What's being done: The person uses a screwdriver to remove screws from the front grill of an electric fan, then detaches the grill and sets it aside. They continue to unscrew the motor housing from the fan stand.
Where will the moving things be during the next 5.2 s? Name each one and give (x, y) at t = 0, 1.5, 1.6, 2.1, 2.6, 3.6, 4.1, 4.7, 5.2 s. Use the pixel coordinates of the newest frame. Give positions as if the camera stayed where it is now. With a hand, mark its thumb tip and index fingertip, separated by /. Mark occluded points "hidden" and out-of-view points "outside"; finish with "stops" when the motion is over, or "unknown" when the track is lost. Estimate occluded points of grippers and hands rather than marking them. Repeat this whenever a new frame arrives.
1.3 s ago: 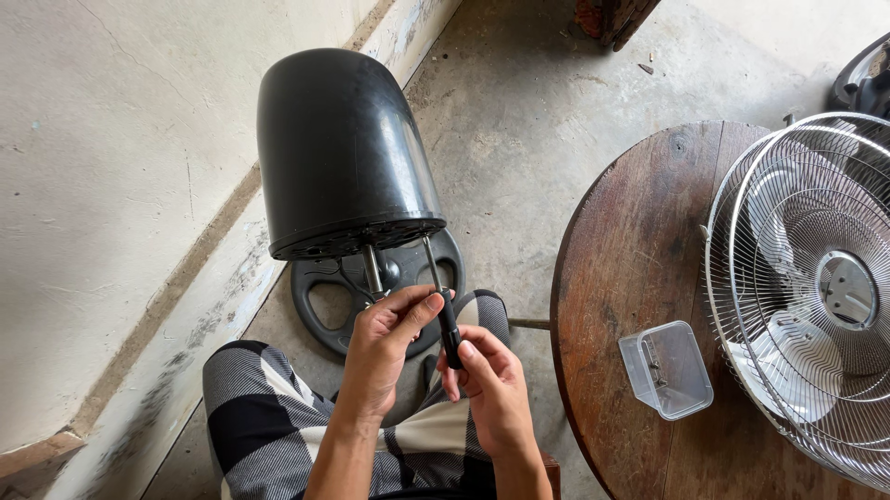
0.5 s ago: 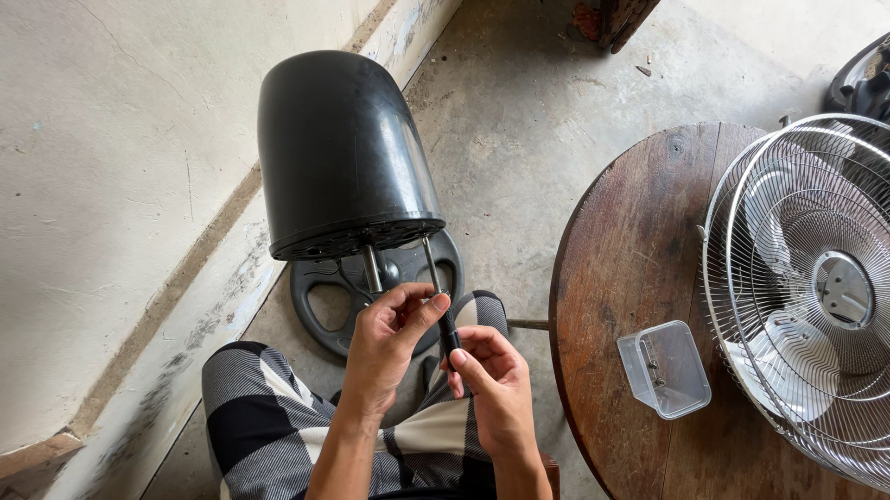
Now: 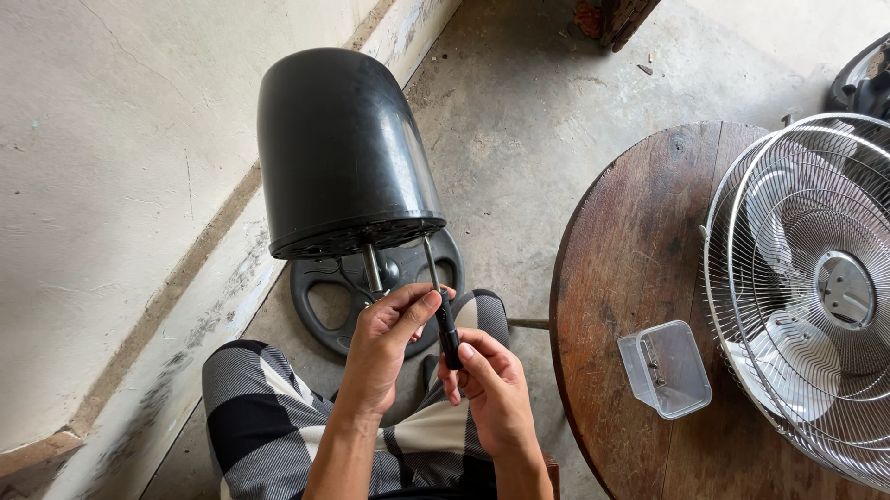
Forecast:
right hand: (465, 344)/(445, 338) (455, 351)/(448, 336) (452, 351)/(448, 336) (464, 344)/(440, 336) (449, 355)/(451, 338) (453, 353)/(451, 337) (466, 345)/(445, 337) (450, 356)/(457, 334) (463, 346)/(439, 339)

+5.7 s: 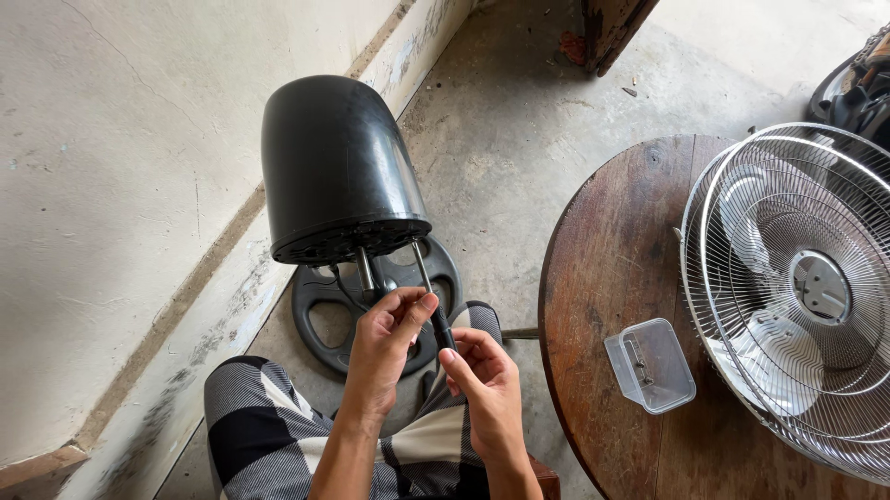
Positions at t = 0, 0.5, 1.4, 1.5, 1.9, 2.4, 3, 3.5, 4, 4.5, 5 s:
left hand: (429, 299)/(435, 299) (412, 297)/(439, 301) (417, 296)/(441, 299) (420, 294)/(436, 299) (422, 296)/(434, 298) (414, 290)/(436, 300) (431, 296)/(433, 299) (427, 297)/(436, 298) (427, 299)/(434, 299) (408, 289)/(424, 293) (369, 276)/(397, 286)

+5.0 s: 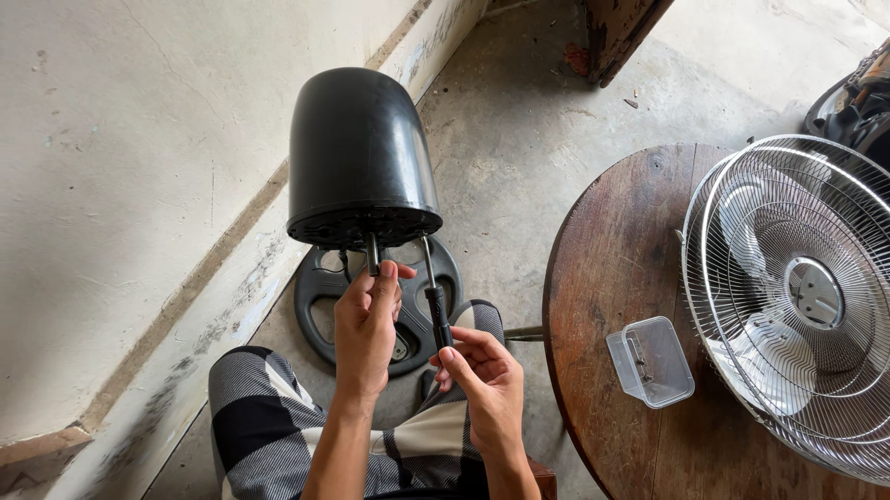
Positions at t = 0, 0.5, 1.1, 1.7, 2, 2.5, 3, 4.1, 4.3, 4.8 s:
left hand: (388, 265)/(413, 277) (420, 289)/(423, 292) (427, 293)/(439, 294) (421, 292)/(445, 300) (419, 292)/(448, 298) (432, 299)/(435, 305) (427, 300)/(437, 296) (429, 303)/(443, 302) (427, 301)/(446, 302) (427, 303)/(438, 304)

